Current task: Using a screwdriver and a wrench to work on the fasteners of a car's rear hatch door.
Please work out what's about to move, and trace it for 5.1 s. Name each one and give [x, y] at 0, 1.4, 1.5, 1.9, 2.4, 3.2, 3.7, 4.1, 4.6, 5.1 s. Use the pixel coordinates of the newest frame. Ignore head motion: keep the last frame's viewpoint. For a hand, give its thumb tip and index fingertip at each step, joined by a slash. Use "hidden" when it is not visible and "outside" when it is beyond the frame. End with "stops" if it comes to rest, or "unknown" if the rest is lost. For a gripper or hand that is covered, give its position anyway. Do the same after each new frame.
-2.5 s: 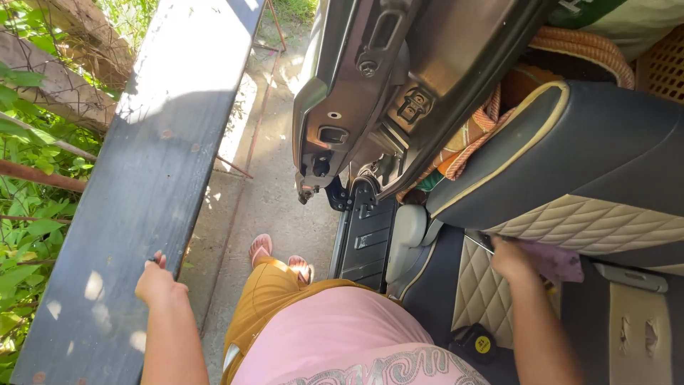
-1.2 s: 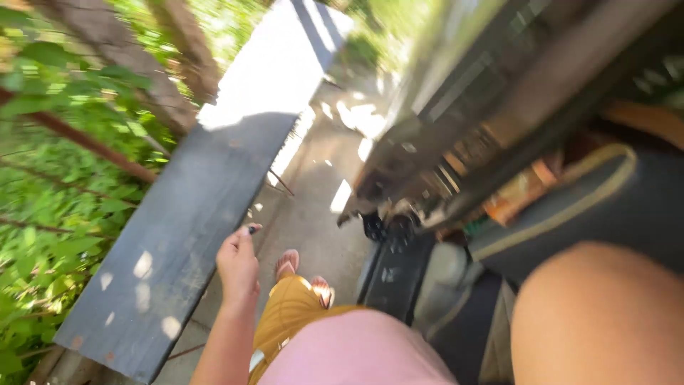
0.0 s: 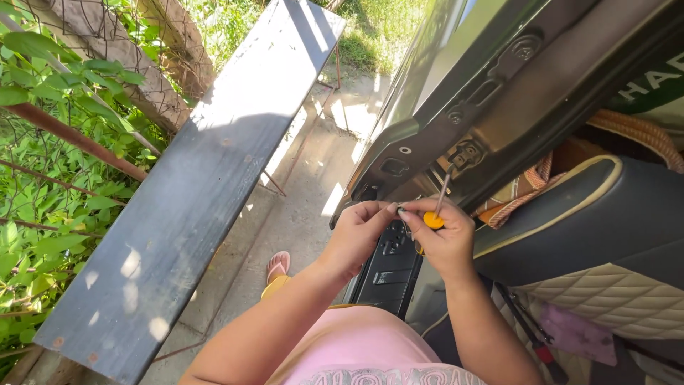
yellow and grey screwdriver: [433, 219] [433, 221] [431, 222] [464, 242] [423, 254] [426, 256] [425, 256] [424, 255] [409, 243] [407, 241]
small black screw: [400, 210] [404, 221] [403, 214] [400, 187] [408, 159] [405, 154] stops
left hand: [397, 206]/[401, 212] [401, 233]/[405, 223] [398, 239]/[403, 226] [396, 193]/[389, 192] [404, 161]/[405, 163] [402, 155]/[401, 155] stops
right hand: [401, 213]/[403, 206] [408, 226]/[408, 215] [404, 230]/[404, 218] [446, 251]/[457, 226] [412, 259]/[418, 239] [415, 264]/[423, 250] [418, 272]/[425, 253] [417, 268]/[424, 253] [404, 250]/[408, 240] [403, 252]/[406, 233]

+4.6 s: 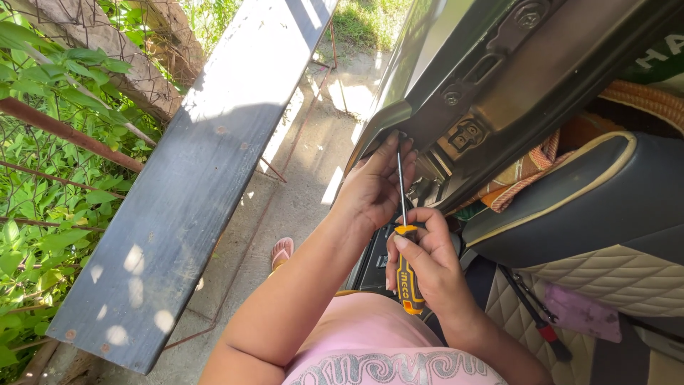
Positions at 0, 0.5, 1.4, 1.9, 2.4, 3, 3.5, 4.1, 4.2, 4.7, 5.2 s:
yellow and grey screwdriver: [406, 231] [404, 229] [400, 229] [396, 228] [390, 228] [380, 229] [379, 229] [378, 228] [380, 227] [380, 227] [387, 226]
right hand: [401, 239]/[405, 227] [400, 241]/[403, 221] [399, 238]/[396, 222] [398, 237]/[391, 224] [391, 235]/[383, 242] [383, 236]/[361, 252] [382, 236]/[365, 250] [381, 235]/[362, 256] [384, 234]/[363, 255] [388, 233]/[361, 252] [396, 235]/[368, 247]

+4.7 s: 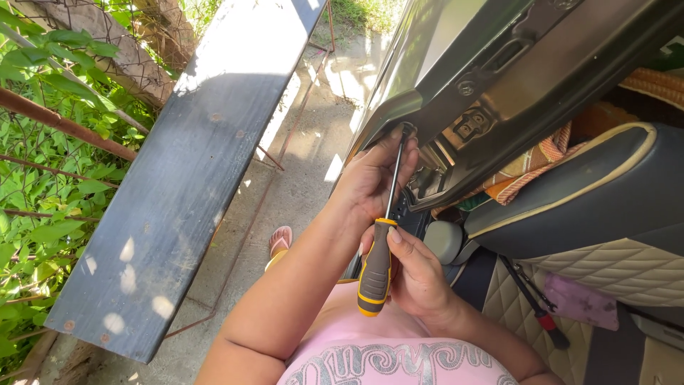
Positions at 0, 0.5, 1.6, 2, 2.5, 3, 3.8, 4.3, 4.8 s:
yellow and grey screwdriver: [386, 224] [394, 223] [400, 222] [398, 222] [393, 222] [393, 224] [403, 223] [394, 221] [391, 223]
left hand: [399, 133]/[402, 132] [399, 131]/[404, 129] [396, 132]/[403, 132] [392, 136]/[404, 145] [403, 134]/[409, 135] stops
right hand: [394, 229]/[366, 248] [403, 233]/[374, 245] [410, 232]/[380, 236] [401, 234]/[386, 240] [391, 234]/[383, 240] [391, 232]/[376, 240] [416, 241]/[392, 258] [408, 227]/[370, 235] [408, 225]/[374, 240]

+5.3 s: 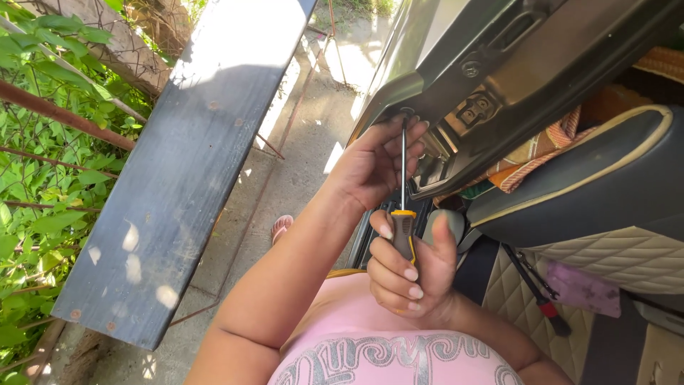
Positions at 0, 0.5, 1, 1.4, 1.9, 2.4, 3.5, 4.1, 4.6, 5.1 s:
yellow and grey screwdriver: [403, 215] [397, 216] [397, 216] [388, 216] [392, 215] [386, 213] [395, 215] [388, 213] [396, 215] [395, 214]
right hand: [438, 219]/[391, 237] [410, 221]/[380, 234] [410, 219]/[387, 228] [398, 225]/[377, 232] [408, 227]/[371, 224] [396, 228]/[372, 231] [413, 228]/[377, 234] [397, 230]/[367, 235] [408, 230]/[378, 225] [406, 223]/[380, 229]

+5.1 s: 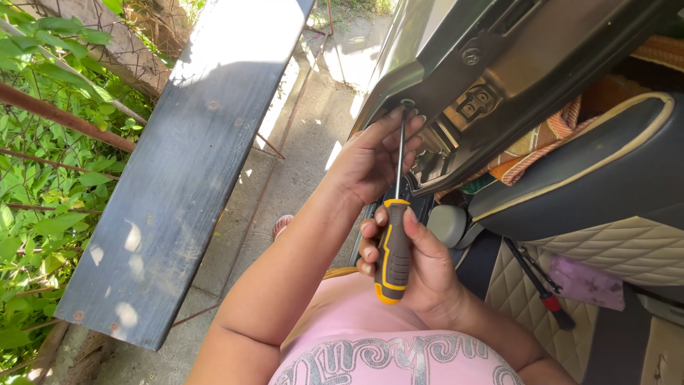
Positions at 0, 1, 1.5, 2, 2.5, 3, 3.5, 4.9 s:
yellow and grey screwdriver: [397, 204] [396, 202] [407, 204] [396, 202] [393, 203] [391, 202] [400, 202] [372, 197]
left hand: [402, 113]/[412, 115] [400, 111]/[411, 112] [400, 110]/[409, 113] [402, 133]/[416, 140] [403, 135]/[401, 147] [412, 133]/[397, 149] [410, 144]/[414, 150] [361, 248]/[340, 184]
right hand: [407, 213]/[382, 220] [408, 213]/[377, 218] [416, 215]/[395, 229] [407, 212]/[381, 223] [399, 222]/[375, 225] [407, 219]/[372, 219] [412, 210]/[392, 230] [375, 212]/[341, 233]

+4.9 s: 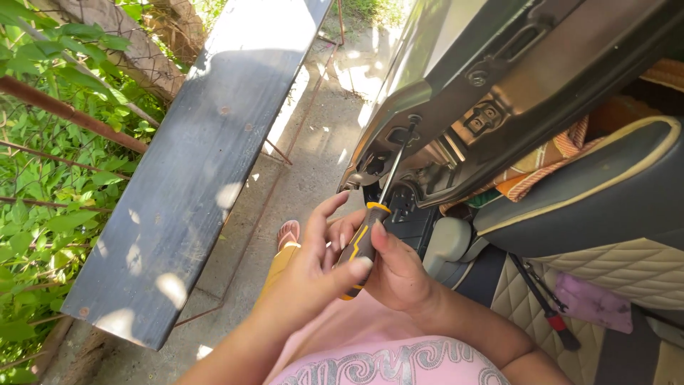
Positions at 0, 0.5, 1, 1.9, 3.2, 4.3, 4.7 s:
yellow and grey screwdriver: [377, 210] [384, 211] [389, 210] [391, 212] [371, 201] [416, 212] [390, 211]
left hand: [365, 260]/[346, 194] [394, 279]/[376, 260] [374, 234]/[406, 246] [382, 230]/[409, 249] [385, 234]/[360, 224] [396, 269]/[410, 240] [392, 254]/[400, 235]
right hand: [380, 225]/[346, 244] [405, 196]/[385, 223] [407, 150]/[397, 167] [409, 149]/[398, 163] [409, 139]/[394, 156] [422, 135]/[409, 150] [413, 135]/[400, 147]

